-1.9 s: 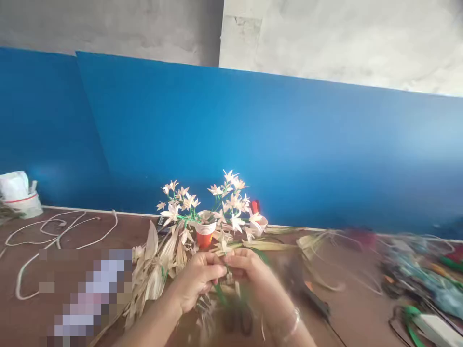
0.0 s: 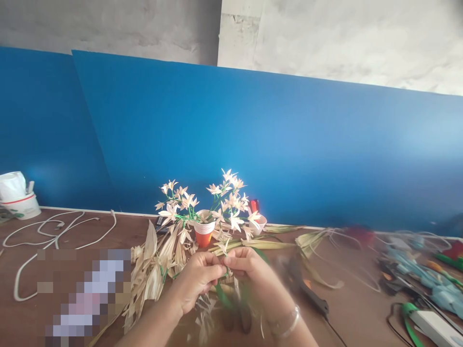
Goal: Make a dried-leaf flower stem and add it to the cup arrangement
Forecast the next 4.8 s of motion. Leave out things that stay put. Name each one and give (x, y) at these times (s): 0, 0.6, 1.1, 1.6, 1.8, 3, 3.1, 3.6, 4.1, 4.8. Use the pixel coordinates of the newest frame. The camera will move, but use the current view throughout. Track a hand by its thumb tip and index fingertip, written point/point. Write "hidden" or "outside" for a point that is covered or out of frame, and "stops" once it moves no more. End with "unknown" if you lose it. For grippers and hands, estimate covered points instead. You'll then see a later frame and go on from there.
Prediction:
right hand: (224, 259)/(231, 266) (221, 259)/(230, 268) (223, 262)/(232, 268) (222, 263)/(232, 267) (220, 263)/(231, 268) (229, 263)/(240, 272) (229, 260)/(236, 269) (227, 259)/(236, 268) (224, 259)/(234, 267) (220, 260)/(228, 267)

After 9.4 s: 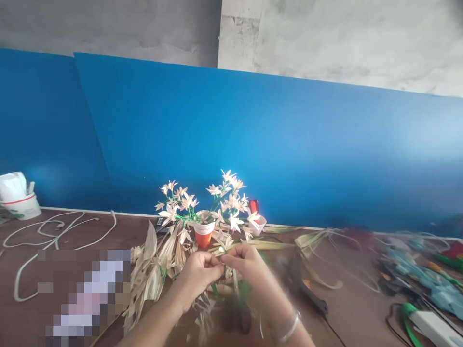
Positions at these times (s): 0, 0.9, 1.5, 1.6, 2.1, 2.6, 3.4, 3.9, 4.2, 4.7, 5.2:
dried-leaf flower stem: (224, 254) (222, 255) (218, 244) (224, 249) (180, 261) (173, 253) (175, 252) (188, 259) stops
green ribbon: (215, 289) (214, 290) (212, 285) (212, 286) (184, 293) (173, 290) (175, 281) (190, 294) (192, 298) stops
left hand: (227, 267)/(220, 273) (222, 271)/(218, 273) (217, 262)/(211, 262) (220, 265)/(214, 264) (181, 277)/(174, 274) (175, 268)/(170, 271) (176, 262)/(171, 267) (192, 272)/(182, 281) (195, 273)/(186, 282) stops
right hand: (221, 258)/(229, 265) (220, 257)/(228, 264) (218, 267)/(222, 277) (216, 277)/(223, 284) (211, 270)/(210, 280) (191, 270)/(192, 274) (195, 261)/(194, 271) (194, 267)/(191, 268) (193, 267)/(192, 270) (193, 267)/(196, 270) (190, 265)/(193, 265)

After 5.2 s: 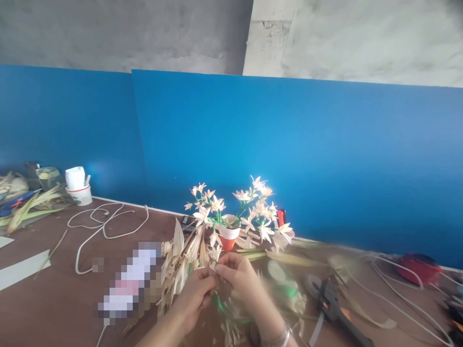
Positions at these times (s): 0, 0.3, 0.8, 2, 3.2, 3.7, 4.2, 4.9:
dried-leaf flower stem: (216, 263) (216, 263) (216, 264) (215, 264) (217, 262) (220, 265) (233, 264) (249, 263)
green ribbon: (219, 303) (219, 303) (219, 304) (219, 301) (220, 300) (221, 305) (230, 300) (243, 304)
left hand: (222, 278)/(215, 285) (221, 280)/(215, 285) (221, 283)/(216, 284) (223, 276)/(212, 286) (223, 276)/(214, 284) (225, 282)/(217, 289) (237, 278)/(229, 286) (249, 278)/(238, 284)
right hand: (217, 269)/(220, 270) (217, 270)/(220, 270) (217, 272)/(217, 271) (219, 269)/(216, 265) (220, 259)/(225, 266) (220, 272)/(229, 280) (231, 269)/(241, 278) (245, 272)/(256, 285)

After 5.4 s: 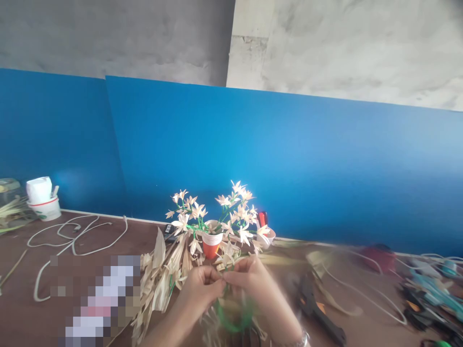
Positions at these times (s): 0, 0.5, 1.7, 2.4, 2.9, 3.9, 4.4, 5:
dried-leaf flower stem: (226, 266) (223, 269) (222, 265) (225, 266) (223, 266) (227, 266) (233, 273) (225, 267)
green ribbon: (226, 318) (216, 313) (219, 311) (217, 309) (217, 310) (216, 313) (216, 328) (215, 315)
left hand: (231, 279)/(218, 288) (228, 285)/(217, 291) (225, 280)/(223, 285) (226, 284)/(219, 290) (224, 282)/(217, 289) (226, 286)/(228, 292) (226, 292)/(228, 290) (226, 290)/(219, 294)
right hand: (223, 275)/(233, 285) (222, 277)/(230, 286) (227, 272)/(229, 282) (222, 277)/(226, 279) (220, 275)/(227, 280) (229, 275)/(228, 288) (230, 284)/(217, 293) (222, 276)/(222, 285)

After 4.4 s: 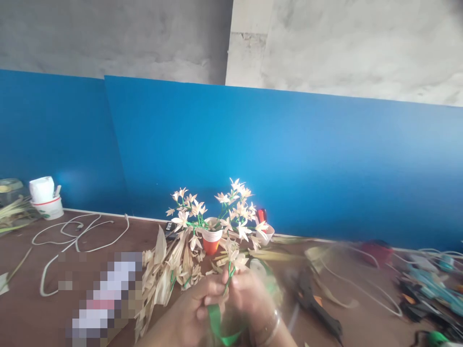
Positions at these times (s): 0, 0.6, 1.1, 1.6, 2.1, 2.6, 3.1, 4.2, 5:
dried-leaf flower stem: (232, 268) (224, 263) (223, 267) (223, 267) (223, 269) (224, 267) stops
green ribbon: (216, 320) (215, 307) (218, 310) (218, 306) (224, 312) (227, 314) (227, 312) (225, 309) (226, 314)
left hand: (225, 285)/(227, 283) (226, 284)/(218, 288) (227, 289)/(223, 288) (227, 290)/(218, 288) (226, 290)/(222, 296) (224, 285)/(218, 290) (223, 279)/(218, 280) (226, 281)/(217, 288) (227, 284)/(219, 290)
right hand: (229, 279)/(217, 287) (221, 270)/(221, 279) (223, 282)/(230, 280) (223, 283)/(231, 284) (225, 286)/(232, 287) (223, 279)/(232, 281) (225, 270)/(228, 280) (222, 276)/(231, 284) (223, 280)/(231, 287)

